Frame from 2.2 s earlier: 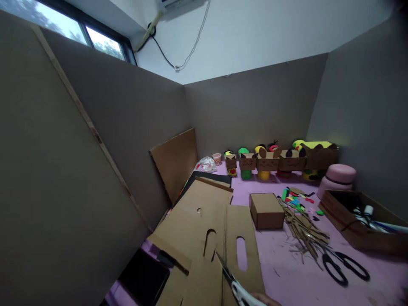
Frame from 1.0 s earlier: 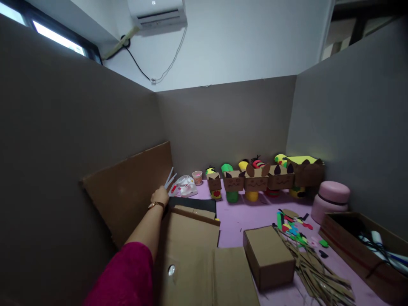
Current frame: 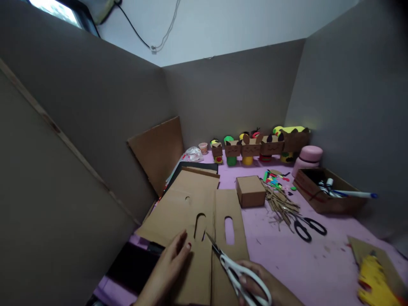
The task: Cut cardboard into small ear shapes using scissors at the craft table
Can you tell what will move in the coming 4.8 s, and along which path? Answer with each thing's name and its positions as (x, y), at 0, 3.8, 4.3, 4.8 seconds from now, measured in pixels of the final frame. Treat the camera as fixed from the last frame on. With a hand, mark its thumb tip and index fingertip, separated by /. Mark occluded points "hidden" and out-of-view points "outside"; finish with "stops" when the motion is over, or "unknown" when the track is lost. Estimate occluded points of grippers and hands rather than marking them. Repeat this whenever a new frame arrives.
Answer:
white-handled scissors: (224, 258) (239, 294) (239, 291) (237, 287)
cardboard sheet with two oval slots: (214, 238) (249, 264) (247, 263) (245, 262)
left hand: (188, 242)/(187, 230) (212, 289)/(221, 295) (213, 290)/(222, 293) (213, 285)/(221, 288)
right hand: (240, 279)/(230, 276) outside outside/(234, 304) outside

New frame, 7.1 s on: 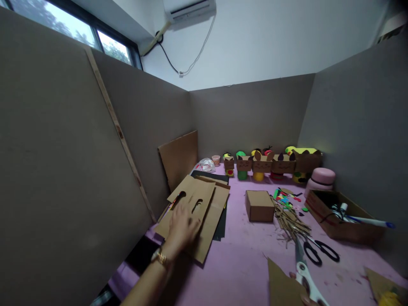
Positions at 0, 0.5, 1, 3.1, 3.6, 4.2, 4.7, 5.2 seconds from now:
white-handled scissors: hidden hidden (287, 242) (267, 254) (266, 254) (266, 251) (276, 250) (291, 224)
small rectangular cardboard piece: hidden hidden (262, 283) (233, 263) (233, 263) (234, 261) (245, 251) (262, 237)
left hand: (197, 221)/(191, 206) (207, 234)/(207, 215) (255, 262)/(258, 253) unknown

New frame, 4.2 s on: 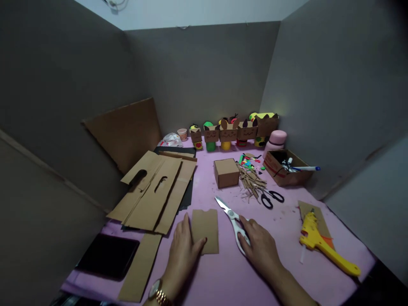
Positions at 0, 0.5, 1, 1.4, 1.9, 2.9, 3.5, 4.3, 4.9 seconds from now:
white-handled scissors: (232, 216) (239, 214) (252, 189) (254, 189) (252, 194) (242, 197) (223, 207) (211, 200) (211, 200)
small rectangular cardboard piece: (205, 231) (214, 222) (229, 205) (235, 207) (237, 211) (221, 215) (202, 198) (225, 218) (228, 206)
left hand: (202, 235)/(191, 213) (211, 222)/(214, 213) (229, 217)/(227, 207) (233, 219)/(233, 211) (221, 222)/(222, 211) (219, 206)/(218, 197) (200, 195)/(200, 193) (223, 209)/(225, 203) (223, 207)/(222, 205)
right hand: (243, 234)/(239, 219) (237, 233)/(240, 218) (240, 204)/(249, 193) (244, 203)/(253, 196) (244, 209)/(251, 202) (235, 207)/(238, 197) (232, 220)/(226, 207) (241, 205)/(235, 207) (243, 203)/(239, 206)

